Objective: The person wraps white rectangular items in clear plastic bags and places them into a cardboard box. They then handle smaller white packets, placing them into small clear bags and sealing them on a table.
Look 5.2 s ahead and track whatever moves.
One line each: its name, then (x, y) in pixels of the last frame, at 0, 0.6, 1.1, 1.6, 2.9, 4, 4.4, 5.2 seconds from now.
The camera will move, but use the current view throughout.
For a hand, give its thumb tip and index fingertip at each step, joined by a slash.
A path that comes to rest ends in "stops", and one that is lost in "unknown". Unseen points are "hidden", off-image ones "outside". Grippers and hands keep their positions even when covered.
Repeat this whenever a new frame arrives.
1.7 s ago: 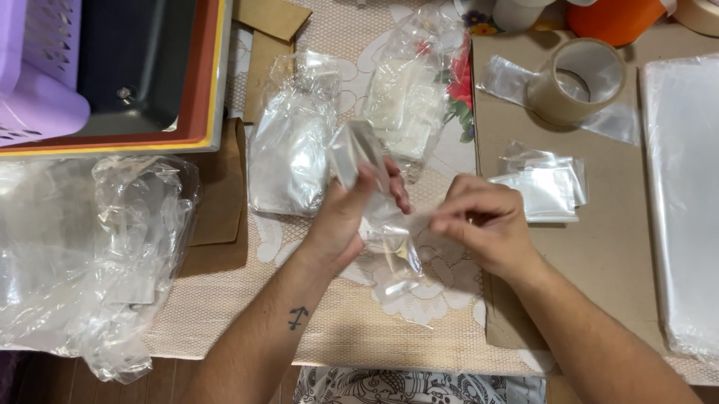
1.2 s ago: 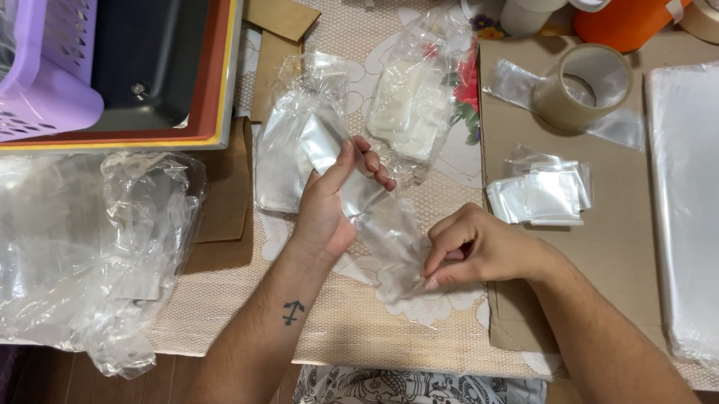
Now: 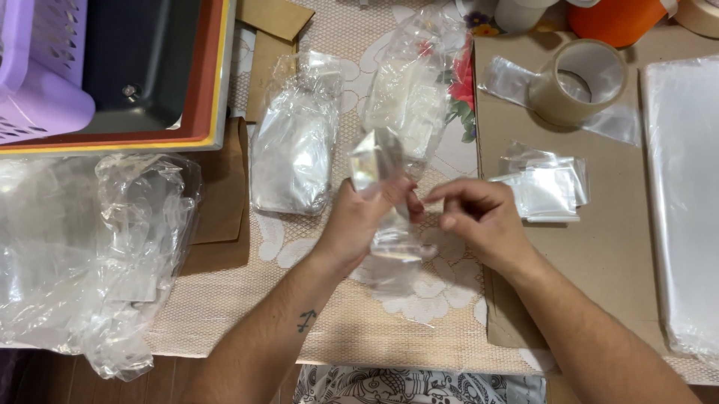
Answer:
stack of small clear plastic bags: (388, 211) (378, 209) (402, 219) (390, 216) (388, 211) (377, 217) (399, 221) (394, 218)
left hand: (410, 179)/(416, 200) (362, 148)/(392, 167) (444, 231)/(429, 206) (409, 180)/(414, 199) (395, 167)/(408, 186) (374, 159)/(397, 177) (439, 222)/(427, 199) (396, 188)/(416, 190)
right hand: (433, 221)/(427, 202) (421, 283)/(422, 275) (421, 208)/(426, 200) (435, 220)/(433, 204) (436, 239)/(420, 225) (426, 306)/(425, 299) (421, 199)/(424, 195) (431, 243)/(436, 238)

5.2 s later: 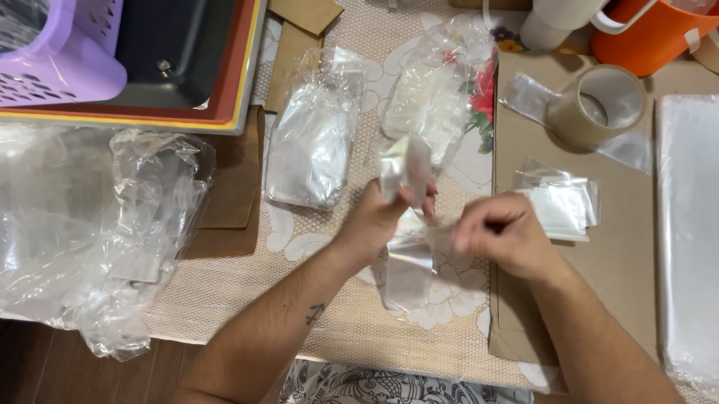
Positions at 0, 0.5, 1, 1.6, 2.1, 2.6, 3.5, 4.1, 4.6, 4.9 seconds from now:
left hand: (417, 188)/(433, 193) (449, 239)/(439, 214) (432, 188)/(431, 201) (431, 193)/(430, 195) (405, 163)/(421, 184) (383, 158)/(428, 180) (424, 178)/(433, 195) (411, 168)/(421, 186) (440, 210)/(433, 185) (368, 144)/(419, 167)
right hand: (443, 247)/(448, 243) (443, 206)/(449, 200) (441, 203)/(457, 161) (450, 180)/(456, 172) (440, 277)/(427, 264) (431, 282)/(431, 274) (445, 205)/(447, 183) (443, 279)/(430, 266) (435, 191)/(442, 185) (430, 260)/(433, 252)

